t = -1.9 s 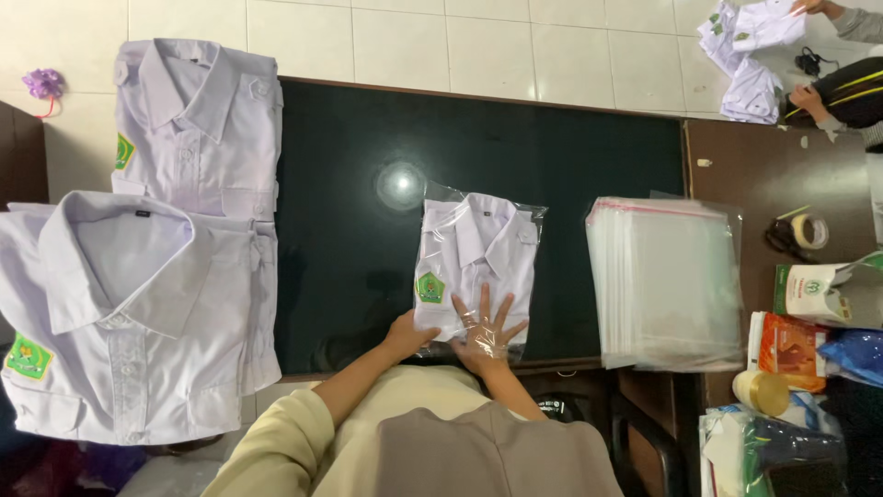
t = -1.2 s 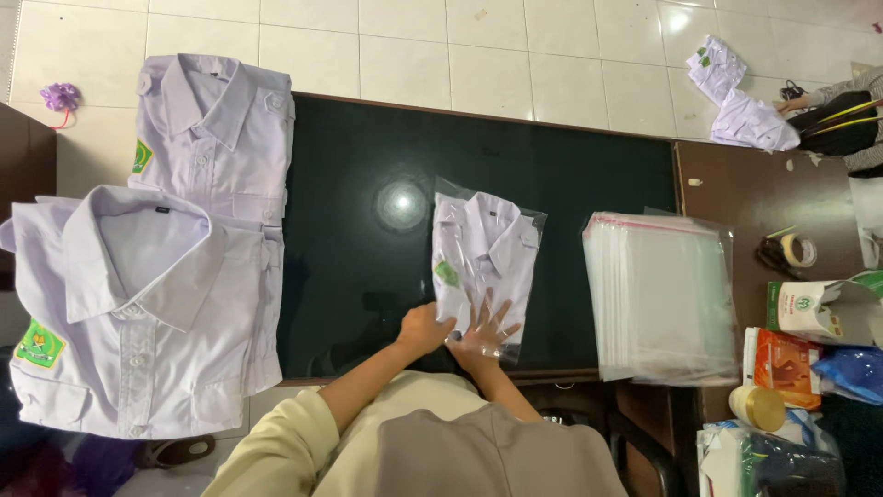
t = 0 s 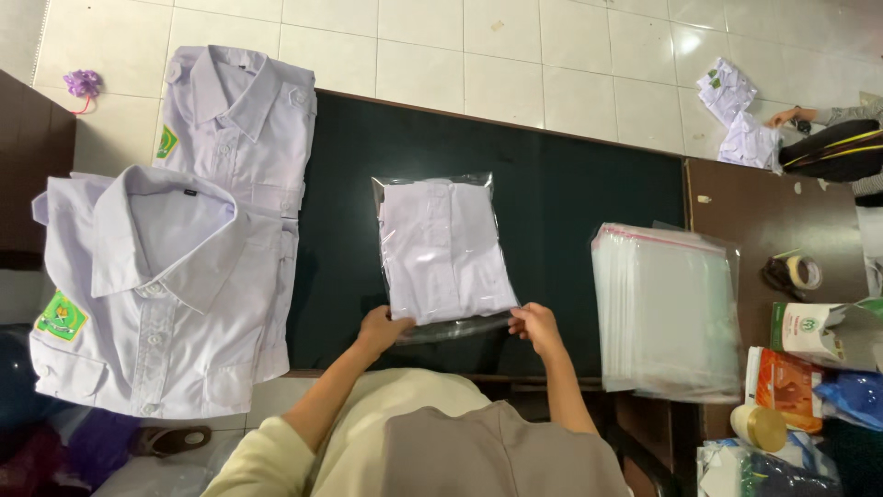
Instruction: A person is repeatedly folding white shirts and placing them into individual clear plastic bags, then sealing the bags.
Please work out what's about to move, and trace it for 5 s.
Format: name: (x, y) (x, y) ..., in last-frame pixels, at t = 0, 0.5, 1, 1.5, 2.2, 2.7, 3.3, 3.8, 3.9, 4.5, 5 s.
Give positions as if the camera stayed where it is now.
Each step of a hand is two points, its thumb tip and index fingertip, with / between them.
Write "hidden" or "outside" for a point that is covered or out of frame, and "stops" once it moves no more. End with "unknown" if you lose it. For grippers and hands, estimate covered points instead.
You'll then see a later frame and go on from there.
white shirt packed in clear bag: (443, 251) (469, 268) (438, 262) (435, 273) (437, 251) stops
left hand: (420, 332)/(404, 326) (405, 232)/(399, 237) (377, 336)/(371, 334) (400, 348)/(418, 327) (391, 340)/(396, 332) (382, 337)/(375, 340) (376, 329)/(375, 328) (386, 322)/(381, 323) (388, 318)/(382, 318) (384, 306)/(370, 283) (391, 319)/(380, 310)
right hand: (514, 318)/(518, 322) (570, 251)/(577, 263) (495, 339)/(498, 346) (476, 373)/(476, 362) (473, 351)/(477, 347) (474, 356)/(477, 347) (479, 347)/(482, 346) (482, 325)/(484, 326) (483, 326)/(485, 325) (486, 327)/(490, 323) (406, 369)/(396, 342)

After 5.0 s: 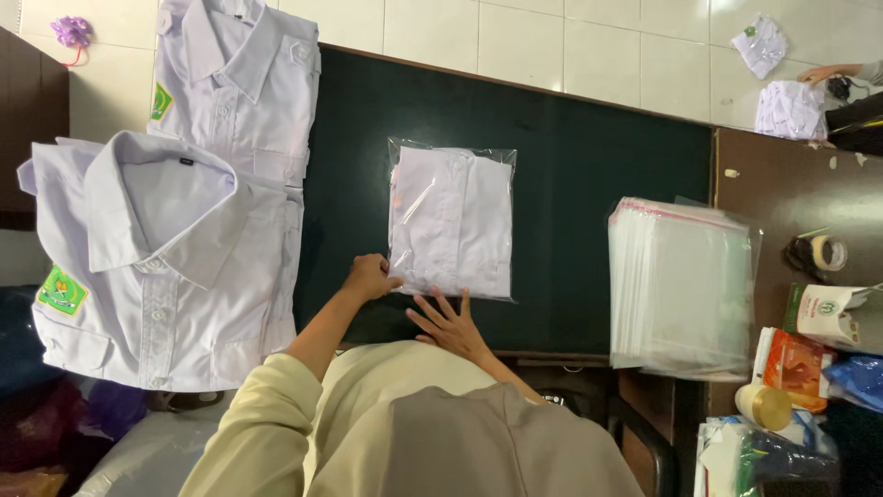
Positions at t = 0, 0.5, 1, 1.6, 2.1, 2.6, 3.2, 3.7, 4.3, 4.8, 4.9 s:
white shirt packed in clear bag: (451, 221) (441, 233) (505, 282) (834, 181) (791, 202) (760, 217) stops
folded white shirt with green badge: (156, 265) (156, 265) (156, 265) (156, 265) (156, 265) (156, 265) (186, 263) (272, 243) (439, 263) (448, 267) (448, 265)
left hand: (400, 290)/(389, 281) (451, 316)/(438, 314) (546, 300)/(540, 325) (474, 289)/(481, 300) (439, 286)/(449, 289) (303, 303)/(301, 296) (195, 358)/(205, 368) (328, 378)/(330, 353) (412, 311)/(396, 286) (404, 247)/(391, 244) (397, 244)/(395, 241)
right hand: (415, 342)/(406, 316) (456, 316)/(473, 272) (551, 323)/(547, 316) (881, 236)/(866, 207) unknown

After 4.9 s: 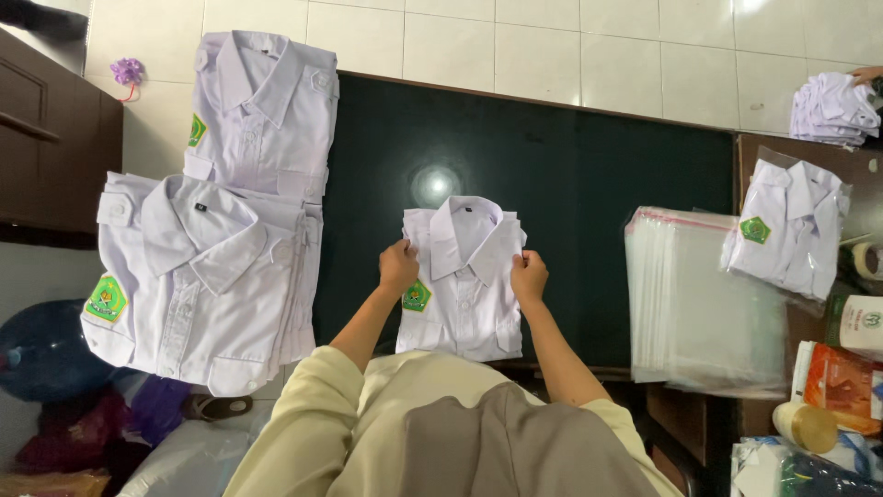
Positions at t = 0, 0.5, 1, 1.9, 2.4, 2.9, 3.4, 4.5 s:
folded white shirt with green badge: (461, 279) (461, 278) (459, 275) (497, 273) stops
clear plastic bag: hidden hidden hidden (719, 301) (715, 301) (718, 297) (719, 297) (428, 268)
left hand: (413, 259)/(412, 257) (416, 266)/(398, 262) (411, 282)/(408, 286) (447, 314)/(441, 274) (426, 305)/(432, 286) (393, 304)/(399, 296) (393, 306)/(399, 298) (385, 320)/(367, 300)
right hand: (515, 260)/(520, 259) (519, 271)/(527, 268) (513, 289)/(520, 291) (690, 337)/(696, 335) (708, 340)/(712, 337) (706, 331)/(713, 335) (701, 294)/(709, 300) (477, 305)/(471, 304)

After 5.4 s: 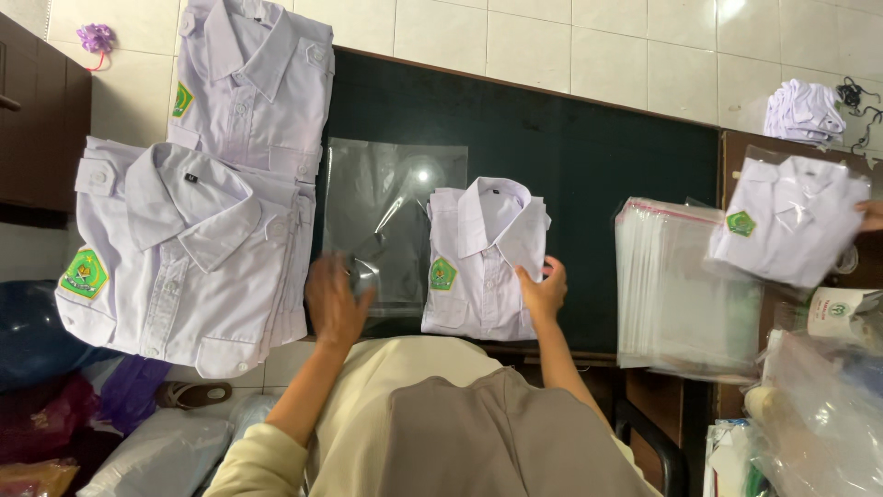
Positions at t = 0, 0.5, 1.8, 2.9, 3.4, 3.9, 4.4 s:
folded white shirt with green badge: (486, 260) (495, 266) (541, 278) (546, 289) (557, 309) (486, 304) (493, 291)
clear plastic bag: (393, 225) (384, 226) (387, 202) (391, 201) (403, 206) (407, 205) (432, 195)
left hand: (373, 298)/(343, 265) (386, 292)/(382, 293) (532, 264)/(488, 259) (408, 305)/(416, 272) (405, 280)/(407, 274) (444, 246)/(447, 246) (468, 293)/(484, 270)
right hand: (517, 277)/(546, 267) (529, 292)/(545, 288) (556, 267)/(594, 274) (536, 297)/(547, 290) (556, 317)/(561, 301) (490, 324)/(488, 304) (482, 309)/(487, 292)

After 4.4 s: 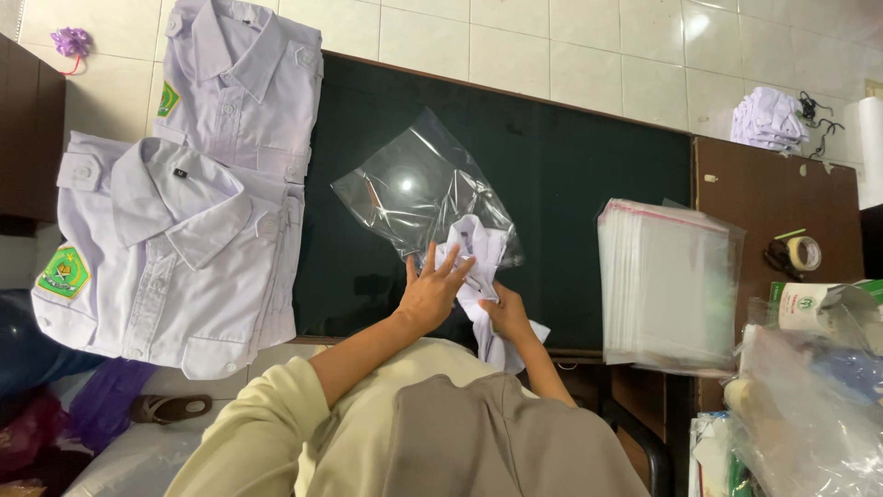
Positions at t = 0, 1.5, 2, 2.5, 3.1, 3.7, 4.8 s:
folded white shirt with green badge: (486, 290) (461, 260) (465, 259) (477, 264) (473, 259) (464, 251) (466, 252)
clear plastic bag: (425, 196) (464, 254) (464, 254) (473, 259) (468, 256) (457, 246) (467, 248)
left hand: (462, 290)/(477, 268) (419, 242)/(431, 260) (419, 244)/(425, 267) (460, 277)/(425, 268) (461, 258)/(424, 253) (442, 240)/(411, 252) (433, 265)/(418, 266)
right hand: (475, 308)/(479, 291) (459, 274)/(465, 267) (467, 269)/(479, 251) (504, 273)/(520, 249) (461, 272)/(466, 246) (434, 251)/(428, 225) (458, 258)/(464, 227)

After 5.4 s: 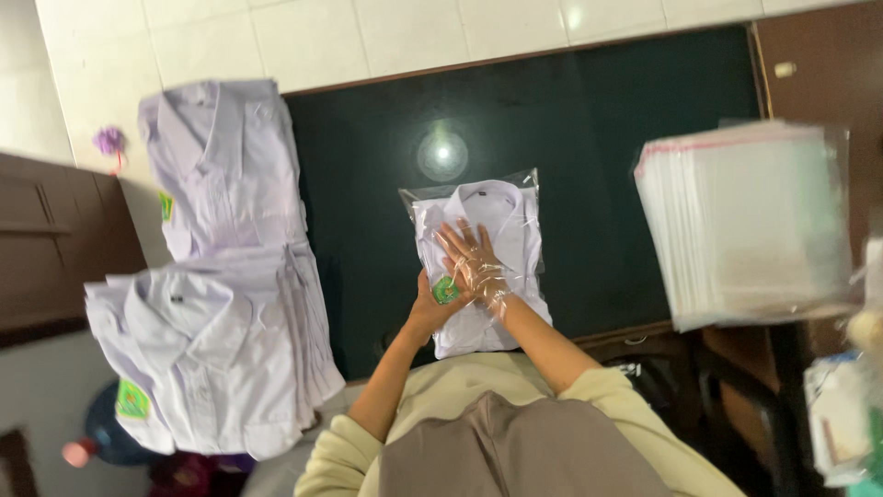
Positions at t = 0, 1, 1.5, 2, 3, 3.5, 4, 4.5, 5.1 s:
folded white shirt with green badge: (479, 266) (478, 257) (489, 247) (482, 239) (491, 232) (523, 223) (496, 228) (495, 234) (495, 246)
clear plastic bag: (477, 255) (478, 253) (488, 243) (482, 235) (491, 229) (524, 218) (496, 225) (496, 231) (496, 243)
left hand: (476, 302)/(433, 276) (451, 321)/(454, 312) (483, 328)/(479, 325) (475, 315)/(473, 317) (479, 310)/(484, 301) (520, 267)/(469, 231) (433, 301)/(431, 258) (424, 292)/(428, 262) (430, 310)/(427, 289)
right hand: (442, 264)/(432, 238) (485, 358)/(479, 311) (484, 321)/(472, 302) (504, 321)/(486, 284) (487, 298)/(482, 268) (486, 305)/(483, 278) (499, 344)/(524, 294) (523, 321)/(531, 308) (543, 334)/(546, 335)

